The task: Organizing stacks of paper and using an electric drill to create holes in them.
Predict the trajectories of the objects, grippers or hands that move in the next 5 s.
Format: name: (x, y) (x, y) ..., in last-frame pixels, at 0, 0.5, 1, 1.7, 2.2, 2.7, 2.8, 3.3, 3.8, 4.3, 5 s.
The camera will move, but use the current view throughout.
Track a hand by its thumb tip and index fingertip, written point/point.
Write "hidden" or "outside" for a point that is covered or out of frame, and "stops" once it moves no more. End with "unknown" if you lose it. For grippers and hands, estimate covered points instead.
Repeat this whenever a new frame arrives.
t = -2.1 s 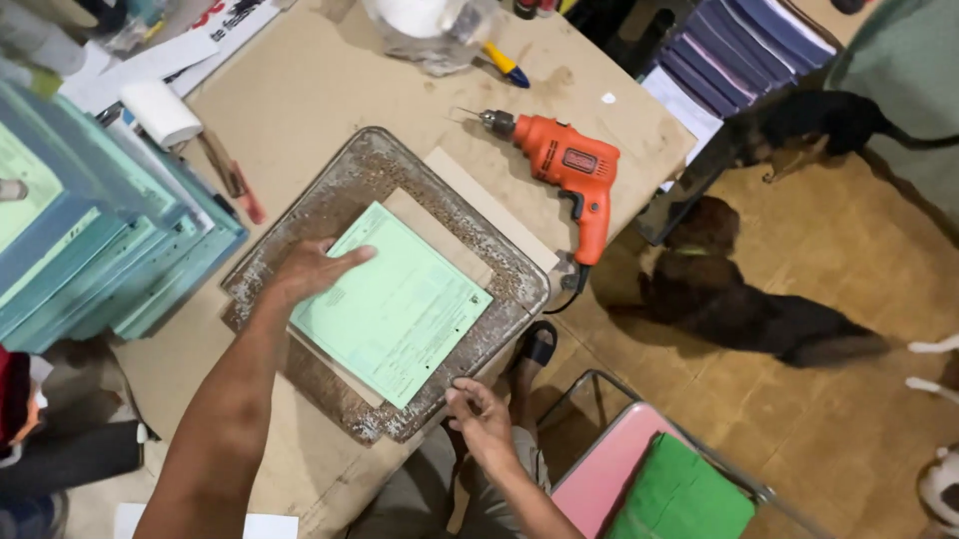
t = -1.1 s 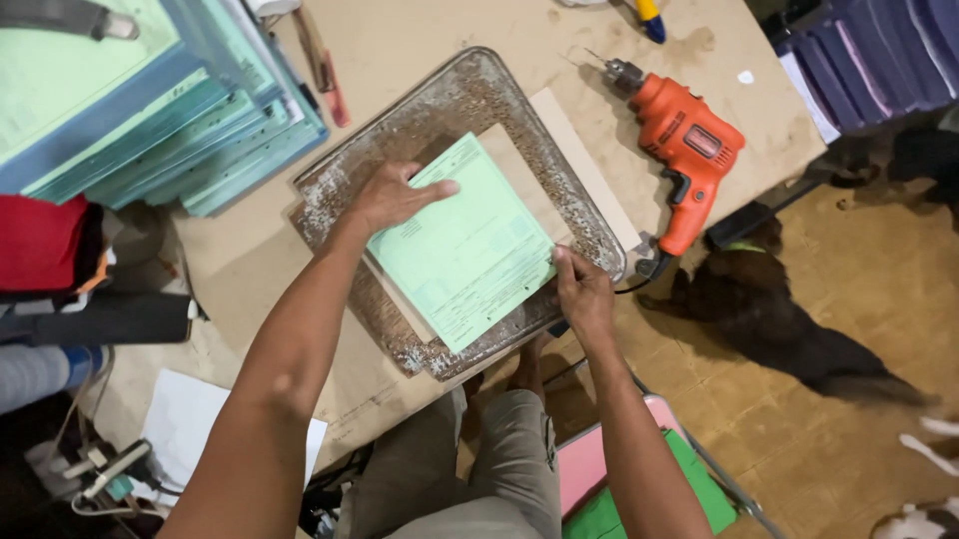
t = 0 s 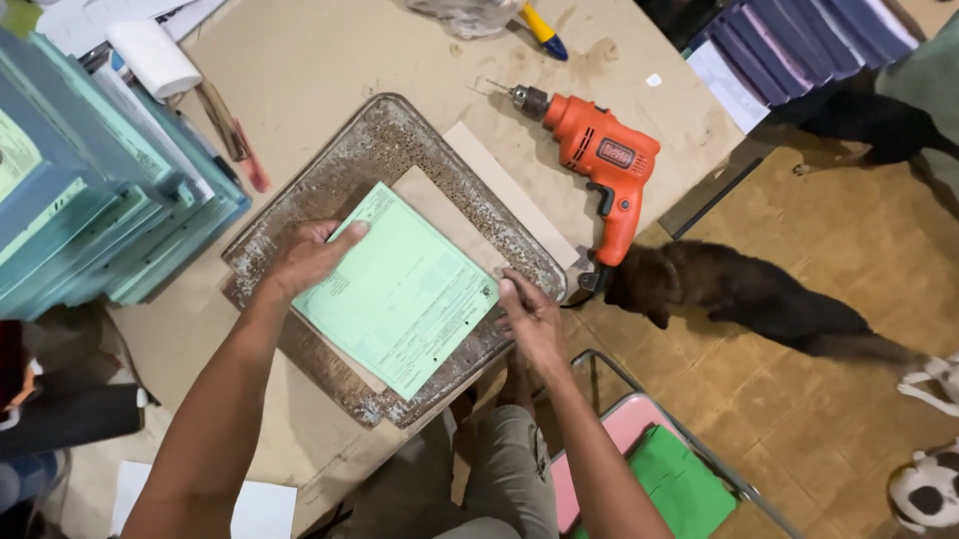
stack of green printed forms: (396, 290) (395, 293) (394, 296) (391, 303) (374, 302) (381, 296) stops
narrow cardboard strip: (512, 193) (512, 193) (512, 193) (512, 193) (512, 193) (512, 193) (512, 193) (517, 181) (524, 181) (479, 210) (457, 236)
left hand: (360, 229)/(355, 252) (352, 232)/(345, 253) (352, 232)/(346, 254) (356, 230)/(357, 250) (269, 285)/(233, 256) (344, 318)/(304, 328) (345, 319)/(309, 330) (331, 333)/(325, 336) (336, 338)/(329, 338) (334, 338)/(331, 335) (336, 338)/(323, 331)
right hand: (505, 282)/(506, 268) (476, 297)/(490, 281) (485, 300)/(500, 290) (472, 304)/(486, 299) (473, 301)/(478, 300) (504, 205)/(510, 168) (513, 207)/(516, 167) (509, 198)/(516, 167) (523, 197)/(523, 201) (460, 218)/(472, 204) (440, 249)/(439, 242)

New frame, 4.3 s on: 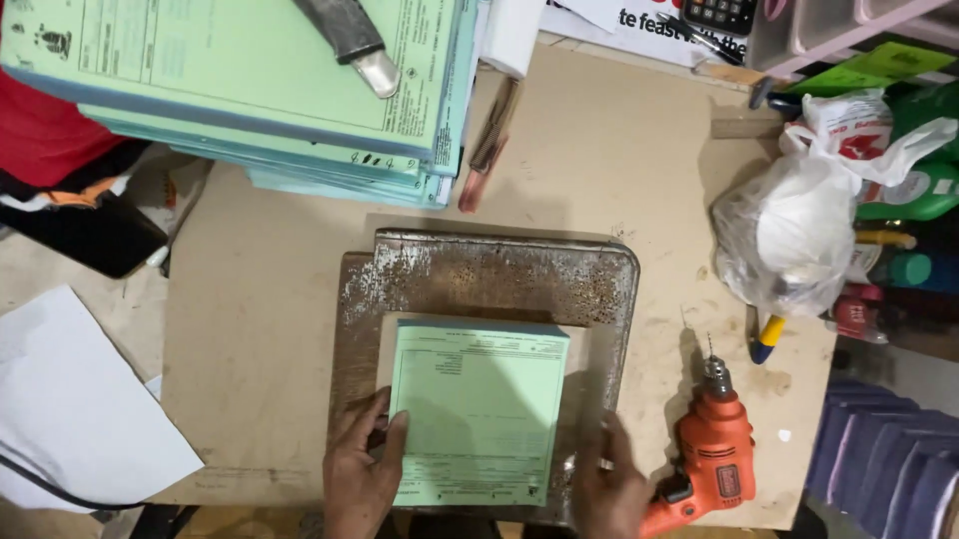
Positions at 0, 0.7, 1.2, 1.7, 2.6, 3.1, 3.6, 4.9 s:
narrow cardboard strip: (596, 412) (562, 408) (570, 400) (572, 379) (582, 390) (481, 321) (462, 328) (660, 342)
left hand: (401, 418)/(389, 390) (407, 426)/(392, 389) (409, 434)/(387, 394) (408, 431)/(389, 402) (390, 459)/(348, 413) unknown
right hand: (594, 427)/(604, 411) (552, 430)/(548, 409) (558, 432)/(566, 402) (552, 427)/(547, 401) (596, 421)/(590, 411) (538, 345)/(519, 317) (522, 342)/(491, 329) (535, 444)/(552, 421)

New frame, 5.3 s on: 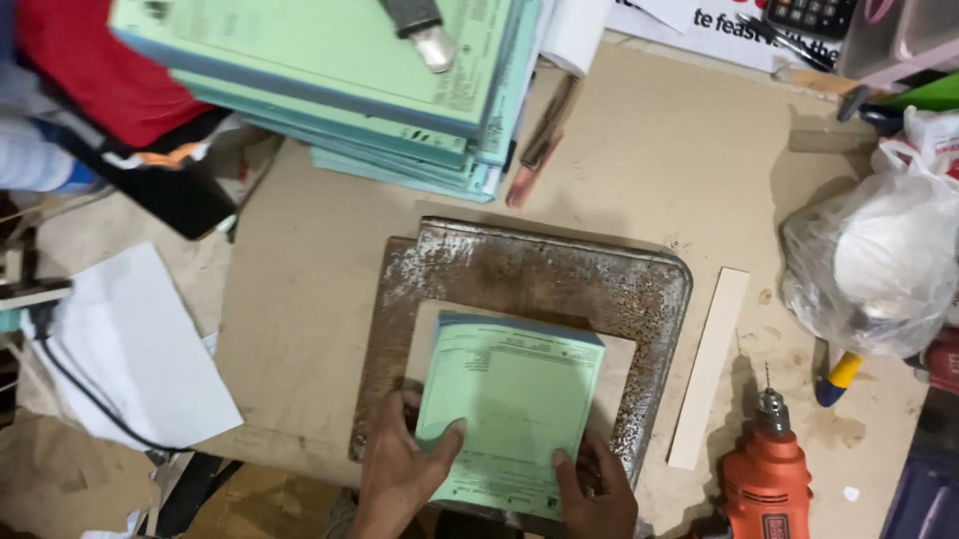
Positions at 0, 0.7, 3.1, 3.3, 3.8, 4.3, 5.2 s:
stack of green printed forms: (509, 416) (517, 431) (568, 420) (569, 411) (567, 439) (493, 427) (546, 484)
left hand: (460, 420)/(422, 407) (455, 434)/(457, 404) (456, 446)/(440, 337) (468, 436)/(482, 370) (484, 450)/(482, 384) (487, 445)/(468, 389) (434, 456)/(382, 315)
right hand: (560, 452)/(585, 433) (458, 454)/(377, 413) (676, 433)/(653, 448) (620, 450)/(649, 396) (619, 489)/(624, 422) (476, 490)/(504, 368) outside/(650, 478)

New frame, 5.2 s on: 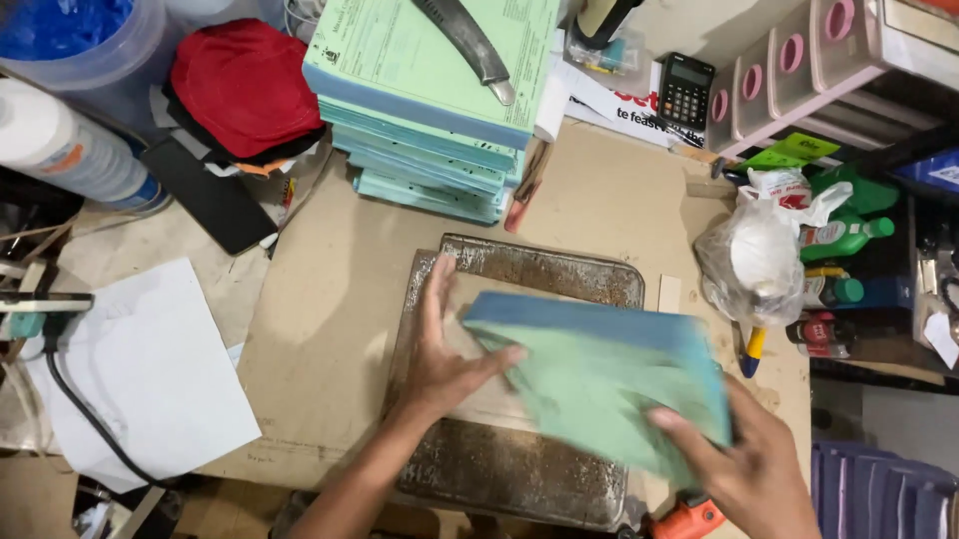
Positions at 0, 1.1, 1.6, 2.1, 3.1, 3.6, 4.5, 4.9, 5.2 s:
stack of green printed forms: (599, 374) (585, 341) (582, 352) (586, 342) (595, 324) (588, 340) (538, 343) (596, 367) (539, 439)
left hand: (518, 357)/(461, 266) (507, 347)/(490, 297) (512, 350)/(496, 301) (589, 365)/(624, 320) (521, 336)/(506, 290) (518, 343)/(506, 309) (504, 344)/(500, 291) (533, 335)/(528, 304) (492, 404)/(487, 381)
right hand: (653, 415)/(665, 372) (609, 376)/(630, 368) (595, 375)/(611, 353) (583, 357)/(591, 355) (606, 361)/(625, 337) (601, 366)/(612, 344) (586, 363)/(597, 330) (637, 379)/(666, 357) (587, 439)/(626, 425)

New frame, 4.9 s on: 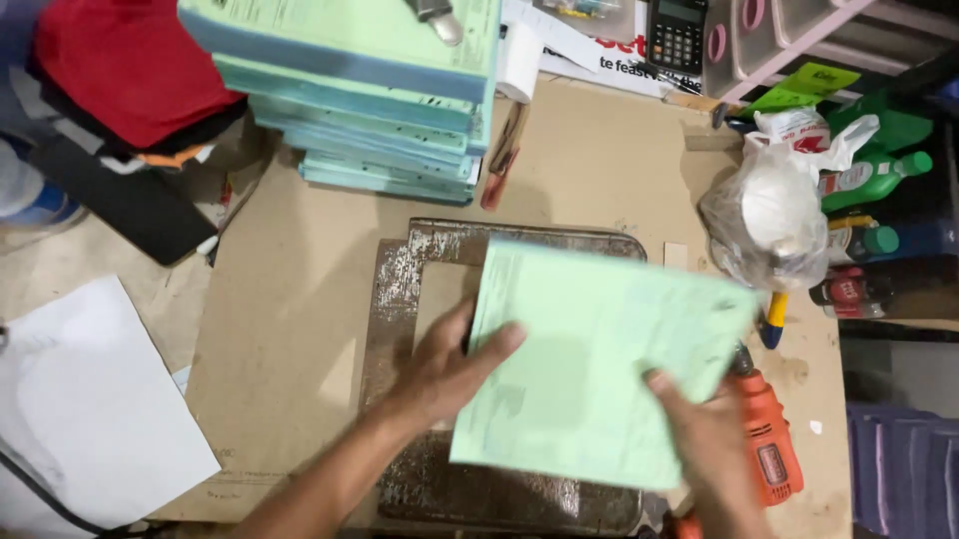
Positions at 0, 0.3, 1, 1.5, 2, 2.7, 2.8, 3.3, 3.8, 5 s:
stack of green printed forms: (596, 364) (539, 450) (588, 325) (584, 341) (581, 360) (552, 394) (548, 388) (545, 385) (534, 372) (521, 370)
left hand: (513, 336)/(512, 296) (479, 416)/(475, 387) (491, 302)/(481, 283) (486, 309)/(483, 290) (586, 320)/(554, 271) (611, 361)/(564, 287) (608, 360)/(564, 288) (603, 359)/(559, 293) (581, 342)/(548, 312) (468, 285)/(466, 275)
right hand: (646, 374)/(678, 343) (594, 444)/(638, 422) (594, 346)/(619, 315) (616, 364)/(626, 325) (584, 428)/(617, 416) (541, 476)/(524, 472) (521, 505)/(508, 497) (522, 448)/(578, 437) (524, 420)/(585, 403) (512, 408)/(581, 389)

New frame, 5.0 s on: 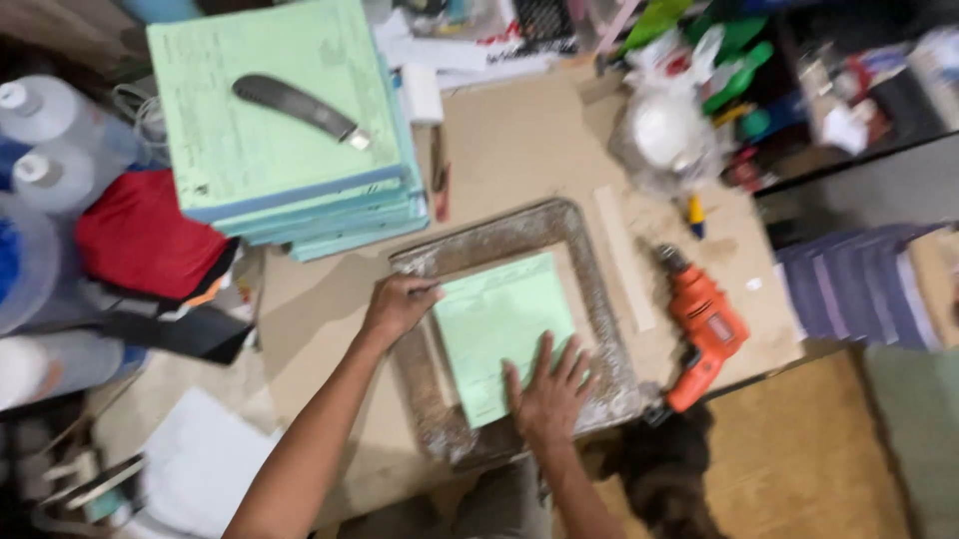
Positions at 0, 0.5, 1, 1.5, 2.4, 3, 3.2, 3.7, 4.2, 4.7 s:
stack of green printed forms: (502, 335) (505, 336) (518, 322) (505, 334) (502, 312) (501, 322) (500, 313) (494, 328) stops
narrow cardboard strip: (625, 258) (613, 244) (618, 243) (565, 309) (555, 273) (567, 245) (505, 256) (469, 272) stops
left hand: (441, 290)/(437, 281) (433, 287)/(437, 279) (440, 277)/(427, 266) (479, 344)/(447, 336) (472, 348)/(434, 339) (471, 346)/(430, 329) (464, 347)/(418, 334) (485, 426)/(482, 424) (513, 398)/(528, 404) (512, 391)/(525, 394)
right hand: (504, 365)/(549, 332) (625, 272)/(623, 265) (627, 274)/(623, 266) (578, 325)/(577, 309) (547, 324)/(551, 299) (594, 251)/(586, 239) (545, 240)/(533, 232) (492, 255)/(480, 254) stops

